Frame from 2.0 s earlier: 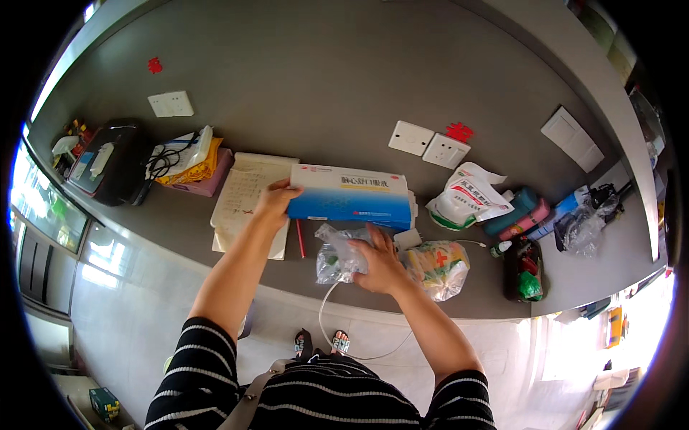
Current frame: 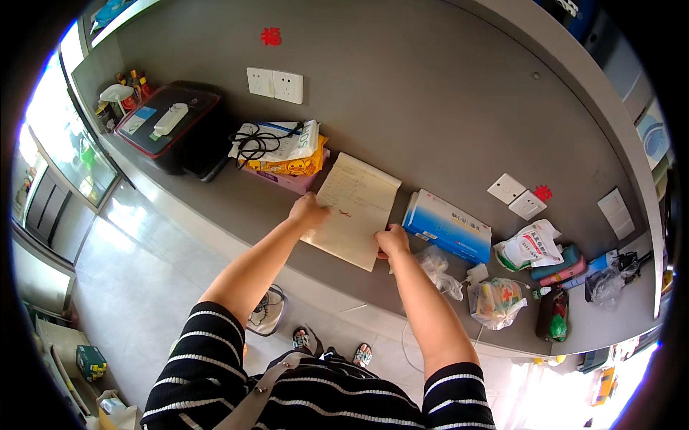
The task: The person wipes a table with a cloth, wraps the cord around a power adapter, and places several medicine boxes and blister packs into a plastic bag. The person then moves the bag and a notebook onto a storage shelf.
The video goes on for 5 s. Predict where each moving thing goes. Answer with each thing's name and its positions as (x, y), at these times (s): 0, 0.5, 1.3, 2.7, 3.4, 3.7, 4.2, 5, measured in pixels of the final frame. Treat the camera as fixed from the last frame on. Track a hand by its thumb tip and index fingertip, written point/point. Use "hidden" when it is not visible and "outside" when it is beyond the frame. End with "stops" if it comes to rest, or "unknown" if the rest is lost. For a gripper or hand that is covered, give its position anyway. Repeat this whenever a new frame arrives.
cream handwritten notepad: (353, 210) (359, 211) (353, 214) (460, 233) (467, 211) (433, 195) (423, 215) (403, 231)
red pen: hidden hidden (391, 238) (450, 265) (464, 279) (464, 293) (442, 287) (491, 251)
left hand: (329, 209)/(314, 203) (334, 215)/(327, 205) (328, 213)/(329, 209) (416, 216)/(414, 221) (414, 205)/(416, 195) (356, 207)/(358, 199) (364, 239)/(363, 213) (360, 241)/(359, 226)
right hand: (378, 236)/(379, 230) (381, 233)/(381, 230) (381, 226)/(381, 226) (452, 238)/(447, 243) (459, 258)/(456, 256) (452, 255)/(456, 257) (429, 237)/(430, 235) (464, 228)/(463, 217)

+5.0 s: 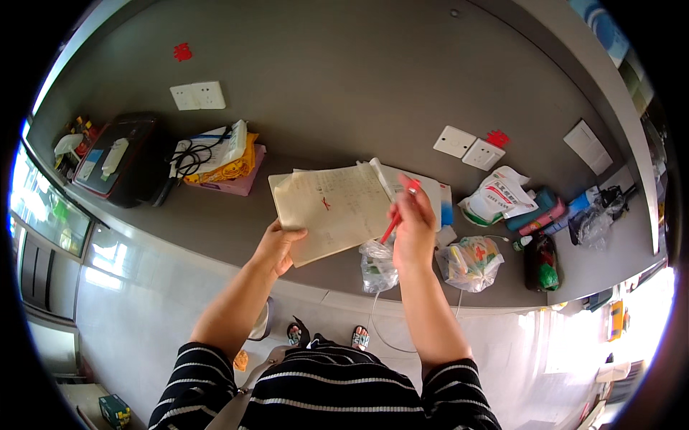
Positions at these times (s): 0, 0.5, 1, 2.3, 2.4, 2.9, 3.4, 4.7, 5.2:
cream handwritten notepad: (334, 211) (340, 211) (346, 206) (390, 203) stops
red pen: (396, 218) (327, 198) (403, 205) stops
plastic bag of colorful medicine boxes: (470, 263) (470, 263) (468, 264) (469, 256) (469, 258) (483, 215) (419, 183) stops
white power adapter with cord: (446, 235) (446, 235) (446, 235) (446, 235) (446, 235) (446, 235) (446, 235) (446, 256) (460, 270)
left hand: (305, 230)/(303, 214) (317, 228)/(313, 221) (312, 226)/(310, 210) (450, 268)/(440, 266) (457, 260)/(449, 269) (455, 209)/(445, 204) (384, 233)/(380, 222) (451, 301)/(437, 306) (469, 271)/(468, 278)
right hand: (403, 193)/(402, 182) (333, 204)/(339, 190) (459, 299)/(476, 250) (477, 259)/(480, 267) (478, 262)/(476, 268) (500, 226)/(490, 223) (471, 242)/(483, 235) (448, 322)/(445, 328) (456, 358)/(457, 352)

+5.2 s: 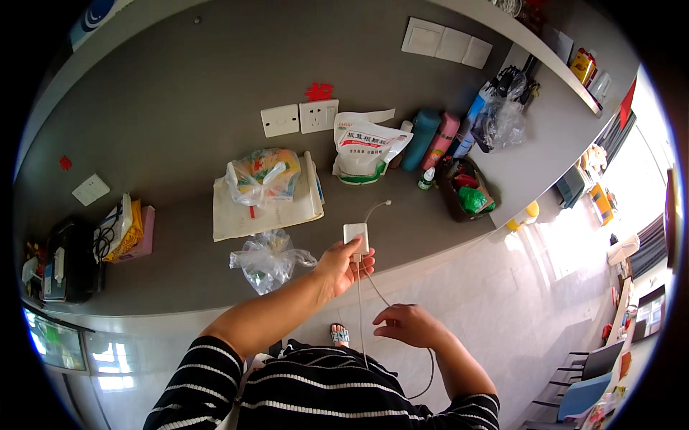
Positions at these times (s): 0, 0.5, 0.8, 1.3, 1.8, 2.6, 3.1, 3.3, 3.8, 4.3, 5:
white power adapter with cord: (355, 238) (381, 216) (356, 188) hidden hidden (556, 67) (546, 54) (556, 57) hidden hidden (576, 63)
left hand: (356, 236)/(364, 242) (382, 240)/(392, 205) (333, 273)/(385, 175) unknown
right hand: (378, 332)/(378, 324) (483, 258)/(485, 236) (491, 229)/(495, 195) unknown

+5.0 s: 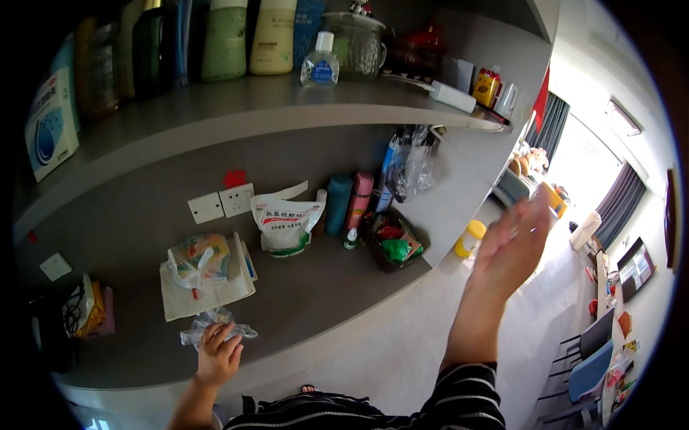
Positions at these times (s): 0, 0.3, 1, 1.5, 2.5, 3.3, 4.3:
white power adapter with cord: (452, 97) (460, 96) hidden hidden (444, 90) stops
left hand: (240, 349)/(238, 340) (240, 352)/(238, 343) (425, 157)/(449, 101) (425, 88)/(419, 83) (396, 83)/(396, 77) (348, 64)/(355, 62) (306, 56)/(299, 41)
right hand: (534, 202)/(538, 185) (617, 131)/(624, 121) (419, 78)/(414, 77) (441, 48)/(443, 48) (448, 86)/(451, 80) (435, 88)/(441, 83) (463, 91)/(466, 91)

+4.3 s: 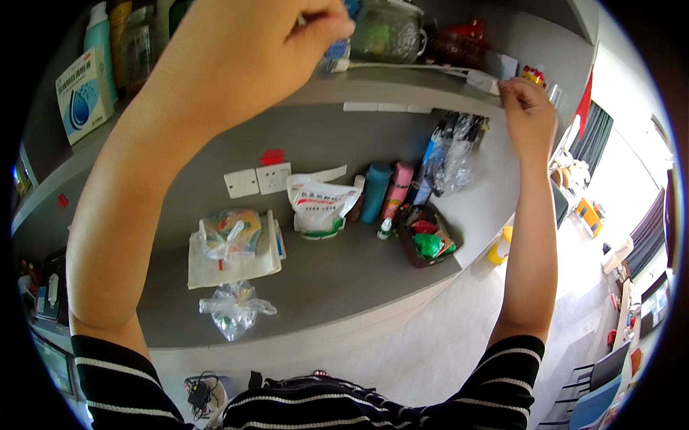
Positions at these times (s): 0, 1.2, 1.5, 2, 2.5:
small clear knotted plastic bag: (235, 309) (241, 308) (222, 249) (232, 225) (235, 219)
left hand: (335, 32)/(329, 18) (227, 321)/(225, 314) (207, 318)/(196, 305) (220, 250)/(215, 224) (220, 336)/(199, 324)
right hand: (504, 84)/(508, 85) (246, 321)/(233, 301) (234, 256)/(228, 246) (247, 253)/(239, 233) (288, 310)/(302, 276)

